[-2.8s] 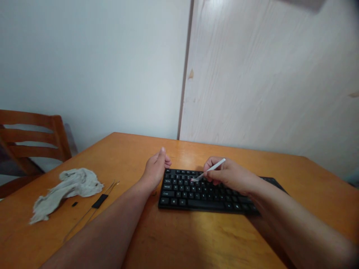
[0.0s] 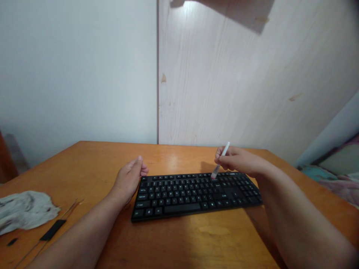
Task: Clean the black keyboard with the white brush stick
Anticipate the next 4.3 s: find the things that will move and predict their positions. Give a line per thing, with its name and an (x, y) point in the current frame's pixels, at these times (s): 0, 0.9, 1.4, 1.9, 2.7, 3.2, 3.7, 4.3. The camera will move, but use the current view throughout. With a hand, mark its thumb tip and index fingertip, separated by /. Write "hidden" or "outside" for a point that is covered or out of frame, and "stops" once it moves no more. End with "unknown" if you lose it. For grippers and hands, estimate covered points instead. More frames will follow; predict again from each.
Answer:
white cleaning brush with pink bristles: (221, 161) (196, 164) (196, 162) (203, 156) (192, 162) (193, 161) (200, 154) (193, 160)
left hand: (142, 157)/(146, 169) (186, 177)/(187, 187) (183, 173)/(182, 190) (171, 166)/(173, 179) (180, 176)/(180, 186) (181, 174)/(180, 189) (175, 168)/(177, 175) (178, 177)/(176, 181)
right hand: (216, 162)/(218, 164) (189, 163)/(191, 169) (192, 158)/(194, 165) (199, 152)/(201, 159) (188, 162)/(186, 165) (191, 157)/(191, 163) (197, 150)/(198, 155) (189, 157)/(189, 161)

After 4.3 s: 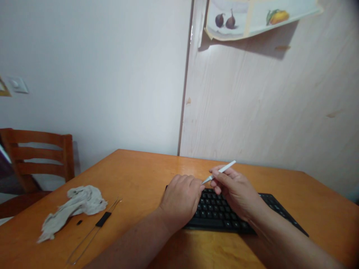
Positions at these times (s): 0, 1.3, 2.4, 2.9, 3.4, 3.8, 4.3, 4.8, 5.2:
white cleaning brush with pink bristles: (217, 174) (215, 175) (219, 173) (222, 171) (205, 189) (187, 194) (179, 196) (192, 199) (204, 200)
left hand: (203, 188)/(200, 192) (204, 190)/(200, 195) (203, 187)/(201, 199) (176, 166)/(175, 178) (170, 168)/(173, 179) stops
right hand: (214, 171)/(213, 175) (213, 168)/(214, 176) (219, 164)/(219, 171) (219, 166)/(221, 171) (200, 186)/(204, 190) (182, 194)/(186, 197) (173, 196)/(178, 201) (187, 199)/(190, 203) (199, 199)/(203, 205)

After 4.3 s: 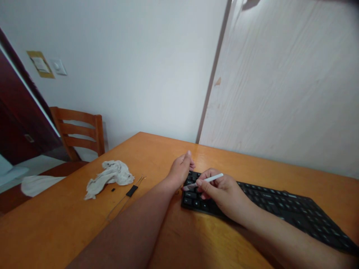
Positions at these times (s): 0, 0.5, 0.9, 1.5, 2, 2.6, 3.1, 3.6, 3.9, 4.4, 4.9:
white cleaning brush with pink bristles: (203, 182) (215, 186) (229, 190) (248, 191) (260, 192) (276, 193) (287, 193) (293, 187) (289, 188) (289, 183) (238, 186)
right hand: (197, 180)/(200, 185) (211, 185)/(212, 190) (224, 188)/(226, 194) (244, 191)/(245, 193) (259, 195)/(256, 194) (275, 195)/(273, 195) (285, 197)/(286, 198) (287, 189)/(289, 190) (281, 188)/(286, 192) (278, 179)/(281, 184) (232, 184)/(233, 190)

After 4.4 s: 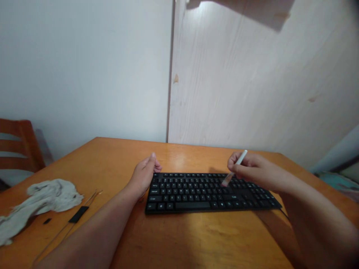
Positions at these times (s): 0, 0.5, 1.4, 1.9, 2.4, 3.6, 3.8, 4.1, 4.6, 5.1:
white cleaning brush with pink bristles: (235, 168) (195, 181) (174, 195) (188, 193) (203, 192) (238, 186) (242, 185) (247, 184) (241, 181) (246, 178)
right hand: (228, 167)/(231, 170) (189, 181)/(193, 185) (171, 196)/(173, 199) (185, 195)/(188, 199) (202, 194)/(203, 195) (234, 187)/(236, 188) (239, 186)/(240, 187) (242, 185)/(243, 185) (235, 179)/(239, 183) (238, 175)/(244, 180)

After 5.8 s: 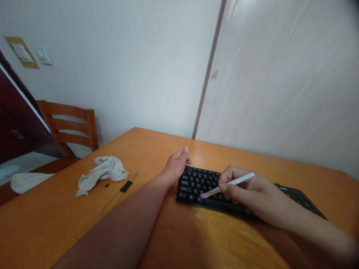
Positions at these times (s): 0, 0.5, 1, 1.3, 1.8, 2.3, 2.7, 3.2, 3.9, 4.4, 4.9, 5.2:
white cleaning brush with pink bristles: (227, 186) (205, 189) (222, 196) (233, 198) (255, 203) (274, 205) (289, 206) (312, 202) (294, 180) (284, 182) (295, 193) (303, 204)
right hand: (220, 185)/(223, 190) (199, 189)/(202, 194) (217, 196)/(219, 202) (228, 200)/(231, 205) (250, 207)/(253, 210) (269, 206)/(274, 211) (284, 208)/(288, 211) (297, 198)/(305, 206) (287, 180)/(290, 184) (280, 184)/(281, 186) (289, 196)/(291, 199) (298, 210)/(300, 213)

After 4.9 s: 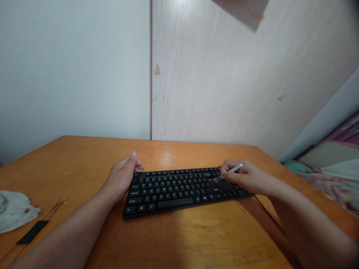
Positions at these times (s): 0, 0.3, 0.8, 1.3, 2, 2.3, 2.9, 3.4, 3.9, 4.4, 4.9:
white cleaning brush with pink bristles: (228, 173) (232, 181) (231, 166) (222, 165) (231, 179) (235, 183) (191, 157) (178, 151) (180, 150) (179, 151) (177, 152)
left hand: (137, 153)/(141, 167) (137, 153)/(141, 167) (137, 153)/(141, 167) (137, 153)/(141, 167) (136, 153)/(141, 167) (138, 154)/(141, 168) (157, 152)/(165, 159) (168, 158)/(172, 176) (167, 159)/(170, 174) (163, 159)/(165, 177) (160, 162)/(159, 181)
right hand: (225, 177)/(226, 179) (230, 187)/(231, 189) (228, 167)/(231, 170) (219, 166)/(218, 168) (225, 184)/(226, 186) (230, 188)/(230, 190) (184, 162)/(185, 163) (169, 152)/(171, 159) (173, 148)/(174, 155) (174, 146)/(174, 156) (174, 145)/(174, 155)

